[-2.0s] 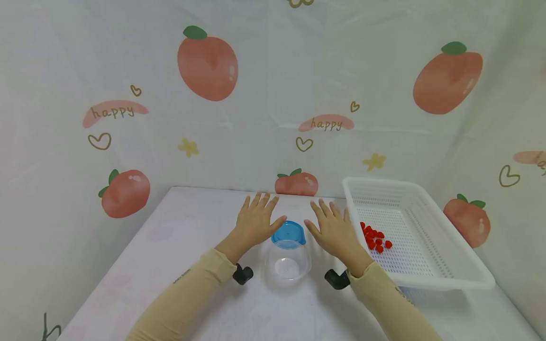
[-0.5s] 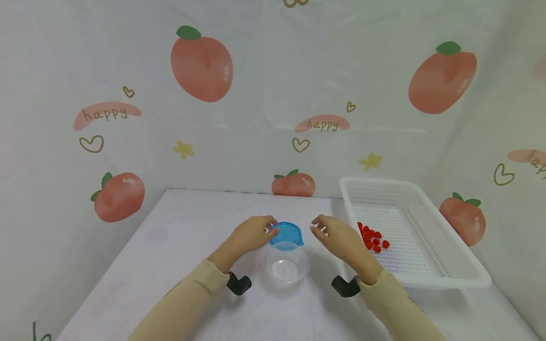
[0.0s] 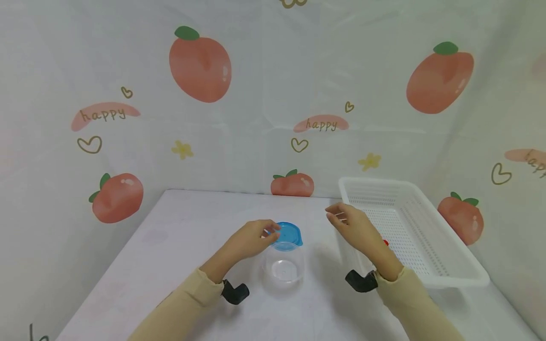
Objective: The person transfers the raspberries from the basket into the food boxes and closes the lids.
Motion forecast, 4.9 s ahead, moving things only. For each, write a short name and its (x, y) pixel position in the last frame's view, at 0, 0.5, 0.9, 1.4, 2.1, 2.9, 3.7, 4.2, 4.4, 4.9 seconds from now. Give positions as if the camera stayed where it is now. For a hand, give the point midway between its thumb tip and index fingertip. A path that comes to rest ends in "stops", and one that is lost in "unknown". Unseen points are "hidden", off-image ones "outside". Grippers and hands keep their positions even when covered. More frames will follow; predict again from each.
left hand: (277, 236) (273, 241) (272, 245) (271, 250) (270, 253) stops
right hand: (325, 215) (353, 197) (362, 194) (371, 200) (382, 214) (385, 233) (382, 242) unknown

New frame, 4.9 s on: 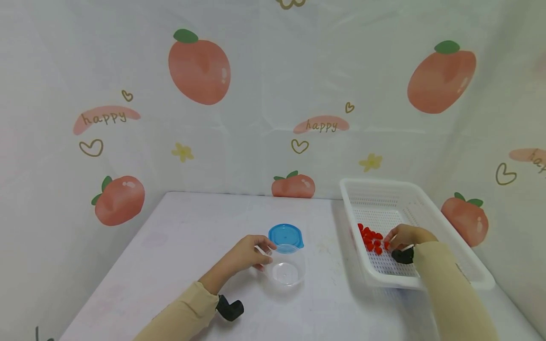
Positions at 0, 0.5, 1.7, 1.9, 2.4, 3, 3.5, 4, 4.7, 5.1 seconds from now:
red raspberry: (387, 244) (389, 232) (348, 194) (336, 194) (307, 218) (292, 242) (291, 248) (290, 251) (286, 257) (278, 267)
right hand: (387, 248) (387, 235) (345, 195) (333, 197) (304, 218) (288, 245) (286, 251) stops

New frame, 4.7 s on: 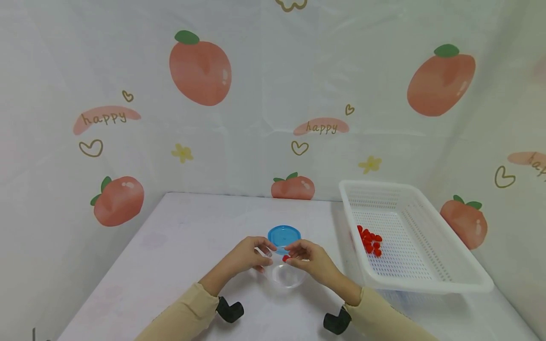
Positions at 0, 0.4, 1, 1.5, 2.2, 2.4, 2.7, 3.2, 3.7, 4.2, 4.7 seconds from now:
red raspberry: (286, 259) (277, 268) stops
right hand: (283, 258) (284, 257) (285, 255) (290, 243) (336, 191) (349, 183) (365, 185) (382, 198) (380, 211) (377, 230) (379, 238)

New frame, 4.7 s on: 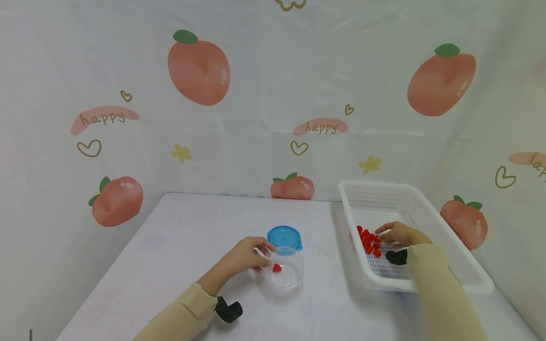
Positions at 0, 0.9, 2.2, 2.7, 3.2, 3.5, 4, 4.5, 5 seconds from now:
red raspberry: (378, 239) (378, 238) (370, 204) (359, 192) (342, 191) (328, 198) (308, 216) (296, 236) (293, 249)
right hand: (378, 239) (379, 243) (368, 206) (358, 193) (338, 192) (325, 200) (306, 219) (293, 238) (289, 251)

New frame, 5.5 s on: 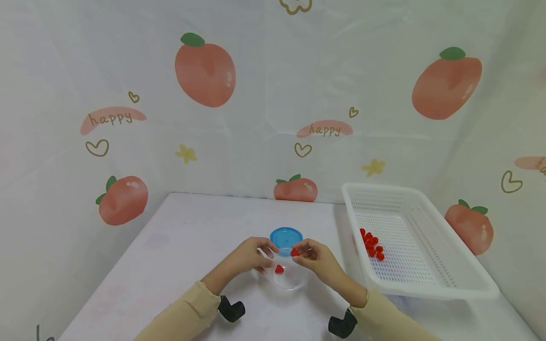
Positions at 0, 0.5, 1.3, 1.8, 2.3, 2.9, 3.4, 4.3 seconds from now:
red raspberry: (294, 253) (296, 281) stops
right hand: (290, 257) (291, 259) (290, 258) (291, 256) (307, 230) (348, 194) (372, 191) (379, 220)

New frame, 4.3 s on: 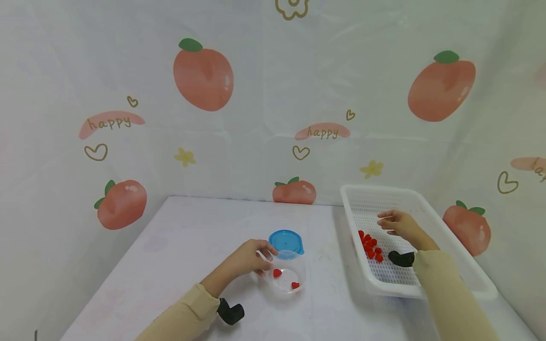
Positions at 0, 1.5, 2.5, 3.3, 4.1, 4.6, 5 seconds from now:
red raspberry: (378, 251) (378, 251) (379, 223) (372, 199) (341, 202) (320, 217) (307, 232)
right hand: (377, 221) (378, 255) (378, 225) (372, 200) (338, 204) (317, 219) (303, 234)

